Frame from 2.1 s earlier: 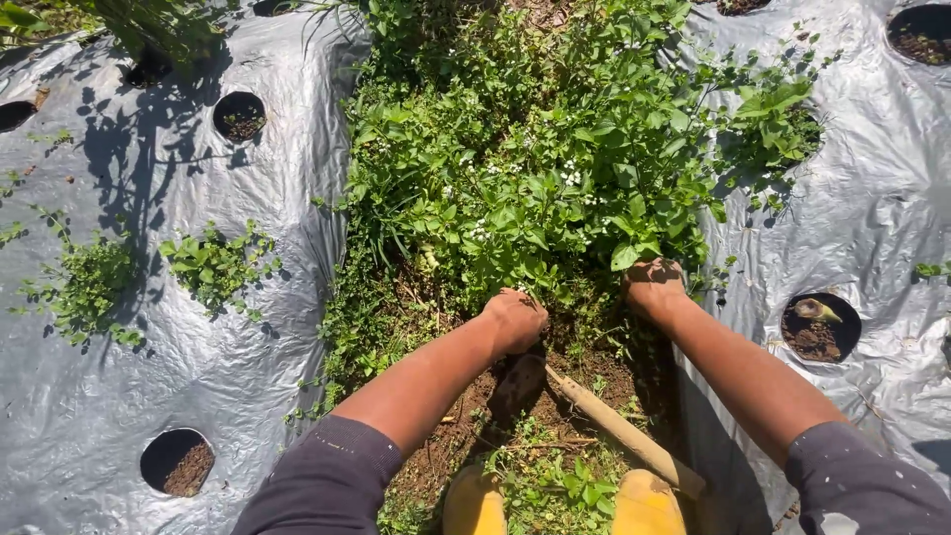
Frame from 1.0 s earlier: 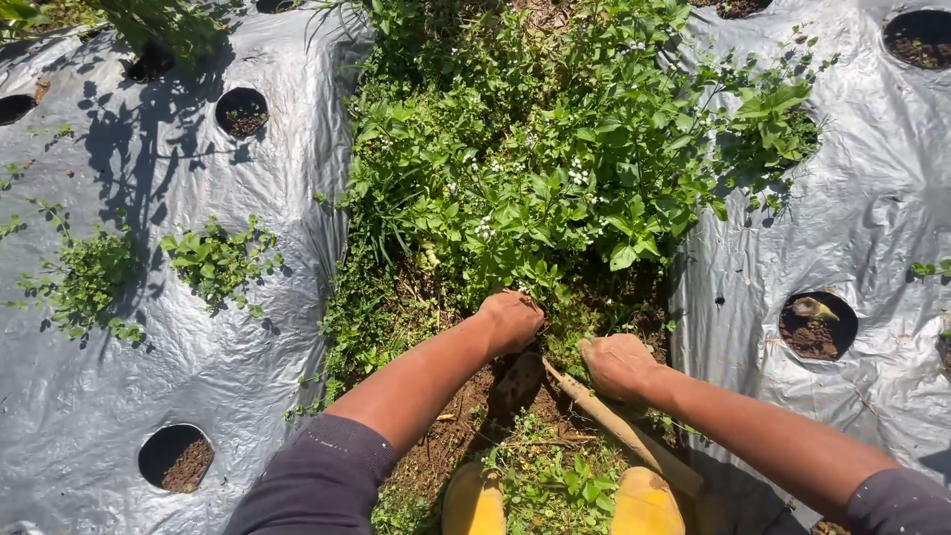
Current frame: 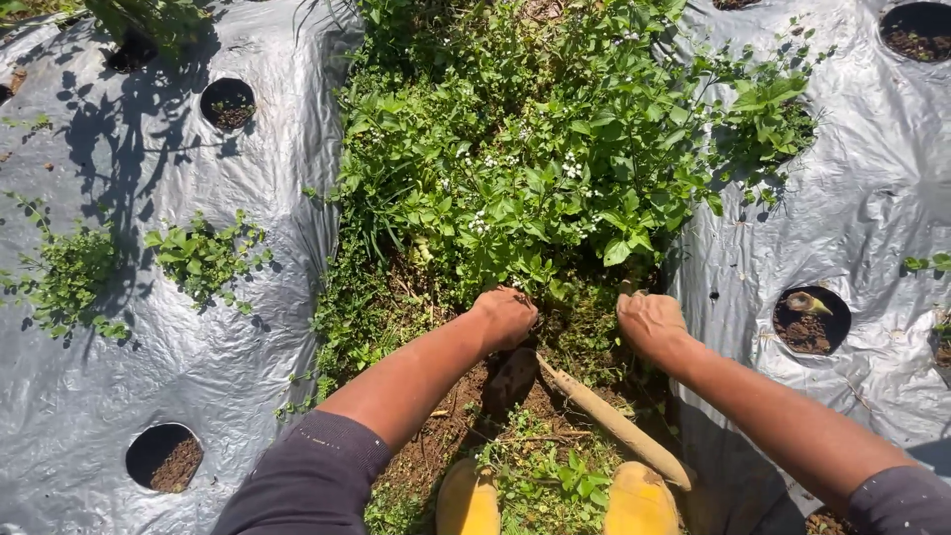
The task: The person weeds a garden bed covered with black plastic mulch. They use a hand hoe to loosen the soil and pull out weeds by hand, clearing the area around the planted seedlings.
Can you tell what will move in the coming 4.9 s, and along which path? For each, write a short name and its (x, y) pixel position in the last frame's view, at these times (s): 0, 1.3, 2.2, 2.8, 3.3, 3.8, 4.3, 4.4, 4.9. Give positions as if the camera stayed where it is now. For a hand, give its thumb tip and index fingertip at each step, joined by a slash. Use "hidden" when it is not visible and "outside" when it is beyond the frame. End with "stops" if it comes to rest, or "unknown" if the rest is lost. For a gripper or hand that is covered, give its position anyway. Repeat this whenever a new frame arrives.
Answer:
hand hoe with wooden handle: (590, 404) (590, 404) (590, 404) (590, 404) (602, 412) (621, 364) (627, 317) (634, 306) (640, 287)
clump of small green weeds: (580, 320) (563, 351) (536, 445) stops
left hand: (522, 337)/(515, 322) (503, 335)/(496, 329) (501, 344)/(500, 347) (476, 446)/(483, 443) (534, 320)/(540, 323) (510, 290)/(505, 301) (513, 323)/(513, 316) (515, 321)/(517, 316) (519, 316)/(516, 323)
right hand: (635, 318)/(634, 313) (577, 359)/(578, 385) (601, 450)/(544, 436) (646, 402)/(597, 358) (615, 386)/(608, 370) (619, 392)/(635, 364) (605, 341)/(629, 324) (611, 332)/(634, 317) (609, 317)/(636, 307)

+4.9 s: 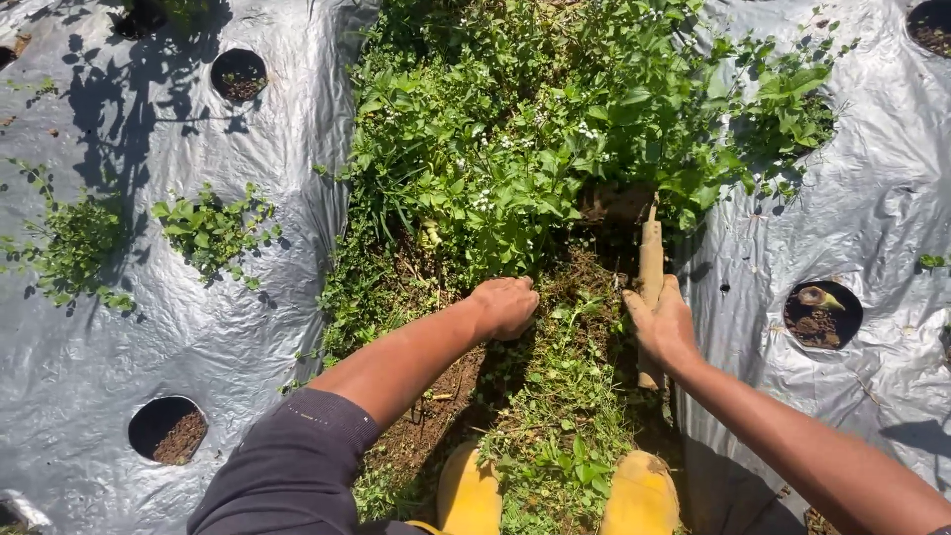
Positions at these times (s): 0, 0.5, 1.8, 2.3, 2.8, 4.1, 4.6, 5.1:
hand hoe with wooden handle: (651, 275) (628, 298) (623, 309) (624, 300) (605, 402) (611, 375) (622, 365) (617, 327)
left hand: (525, 302)/(521, 310) (527, 308)/(523, 322) (525, 309)/(529, 311) (532, 338)/(538, 326) (525, 354)/(552, 344) (523, 364)/(542, 341) (516, 370)/(523, 345) (514, 362)/(516, 349)
right hand: (616, 306)/(643, 296) (605, 331)/(635, 300) (608, 336)/(623, 329) (599, 327)/(626, 308) (598, 427)/(620, 388) (597, 399)/(617, 366) (610, 389)/(634, 352) (602, 354)/(630, 325)

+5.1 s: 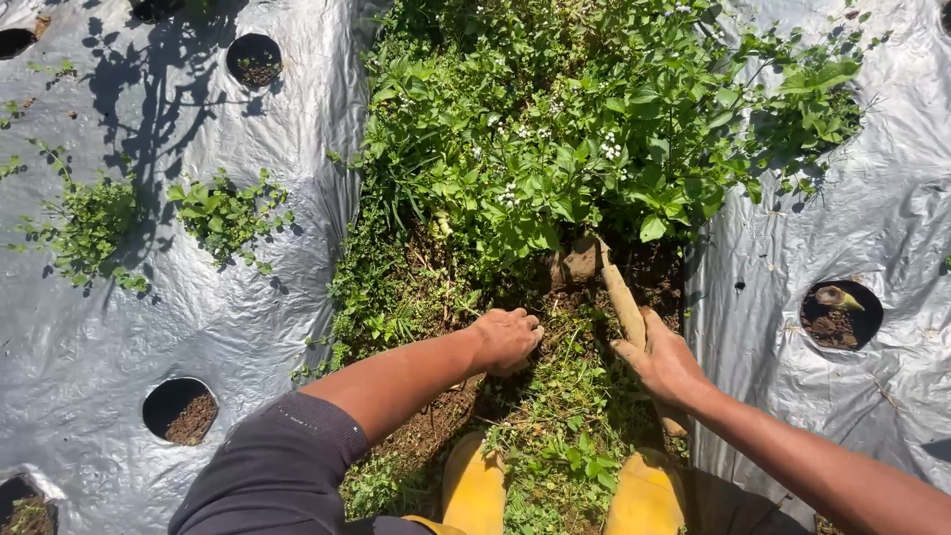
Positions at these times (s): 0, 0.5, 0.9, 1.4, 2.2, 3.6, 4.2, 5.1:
hand hoe with wooden handle: (632, 321) (631, 300) (633, 290) (628, 301) (597, 331) (621, 291) (604, 331) (600, 377)
left hand: (523, 354)/(525, 342) (522, 351)/(527, 340) (521, 349)/(524, 342) (521, 349)/(516, 350) (524, 356)/(517, 355) (515, 361)/(520, 358) (516, 358)/(522, 358) (513, 364)/(506, 371)
right hand: (613, 349)/(643, 320) (607, 325)/(631, 309) (609, 322)/(636, 301) (606, 330)/(633, 315) (587, 356)/(611, 322) (600, 324)/(623, 309) (597, 361)/(614, 341) (596, 403)/(605, 378)

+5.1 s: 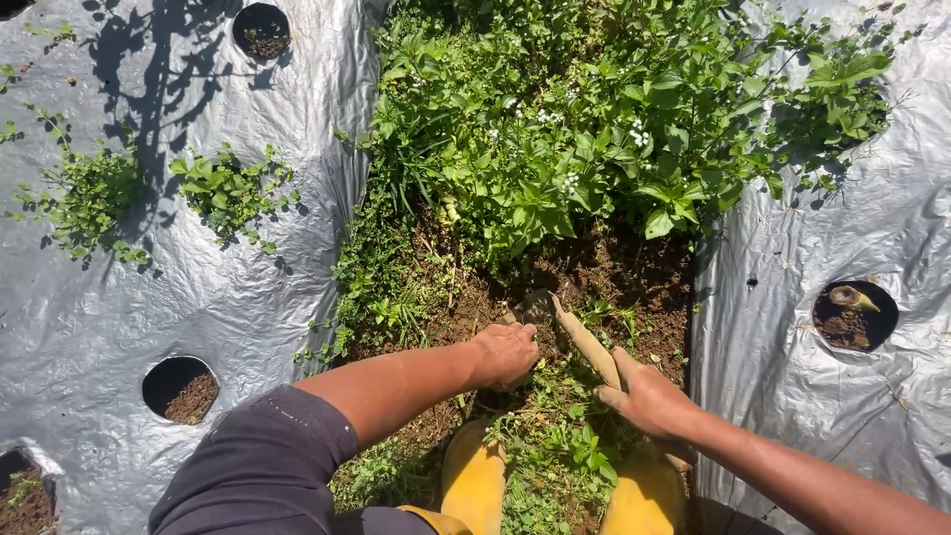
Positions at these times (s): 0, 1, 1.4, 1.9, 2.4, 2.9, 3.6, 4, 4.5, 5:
hand hoe with wooden handle: (606, 369) (616, 384) (642, 381) (624, 360) (645, 299) (605, 311) stops
left hand: (518, 352)/(510, 359) (530, 376)/(549, 352) (533, 376)/(540, 366) (536, 374)/(541, 362) (498, 328)/(509, 316) (415, 336)/(420, 317) (299, 334)/(314, 312) (274, 326)/(282, 297) (304, 320)/(302, 301) (377, 362)/(380, 357)
right hand: (600, 394)/(610, 369) (613, 410)/(626, 380) (635, 410)/(654, 375) (616, 386)/(636, 355) (628, 328)/(653, 331) (565, 339)/(559, 343) (488, 346)/(456, 340) (433, 332)/(437, 312) (433, 306)/(434, 308) (440, 324)/(445, 328)

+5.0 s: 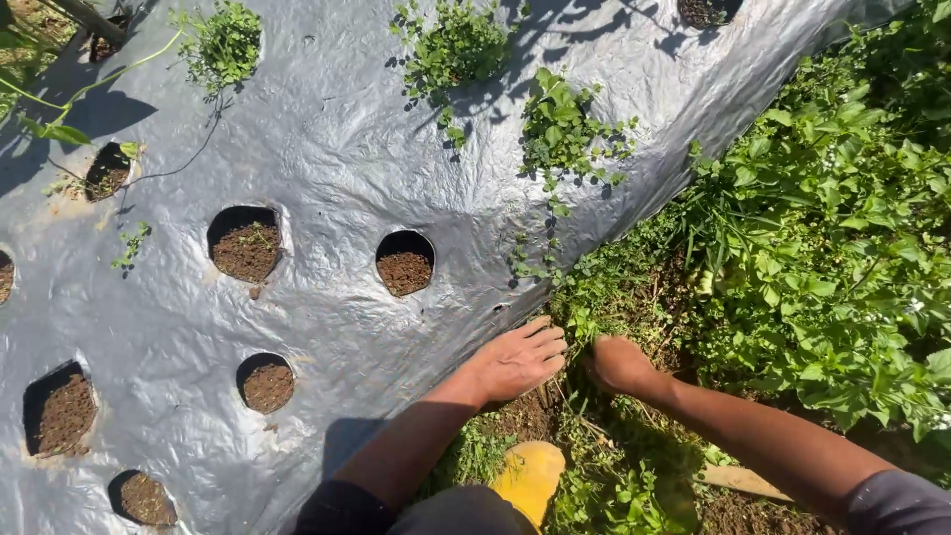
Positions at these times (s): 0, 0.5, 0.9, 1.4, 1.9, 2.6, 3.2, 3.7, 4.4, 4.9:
left hand: (548, 367)/(550, 361) (544, 379)/(550, 359) (526, 342)/(523, 335) (533, 344)/(528, 330) (534, 343)/(524, 330) (533, 347)/(524, 330) (536, 346)/(535, 332) (533, 344)/(522, 327) (531, 339)/(523, 334) (540, 380)/(558, 372)
right hand: (602, 361)/(600, 365) (619, 390)/(605, 383) (594, 337)/(597, 335) (588, 340)/(599, 357) (626, 342)/(609, 319) (607, 344)/(613, 350) (618, 410)/(634, 429) (636, 327)/(617, 310) (634, 341)/(603, 325) (655, 353)/(634, 329)

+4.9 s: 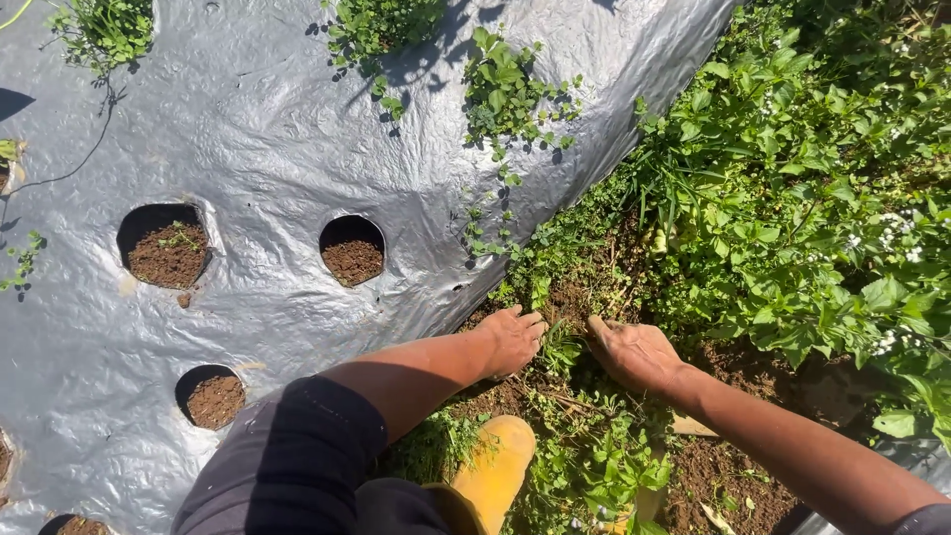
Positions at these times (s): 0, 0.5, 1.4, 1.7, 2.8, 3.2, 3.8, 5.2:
right hand: (624, 317)/(602, 295) (600, 319)/(604, 324) (605, 329)/(607, 328) (615, 321)/(623, 315) (598, 282)/(600, 278) (612, 281)/(614, 271) (590, 272)/(596, 269) (595, 280)/(604, 268)

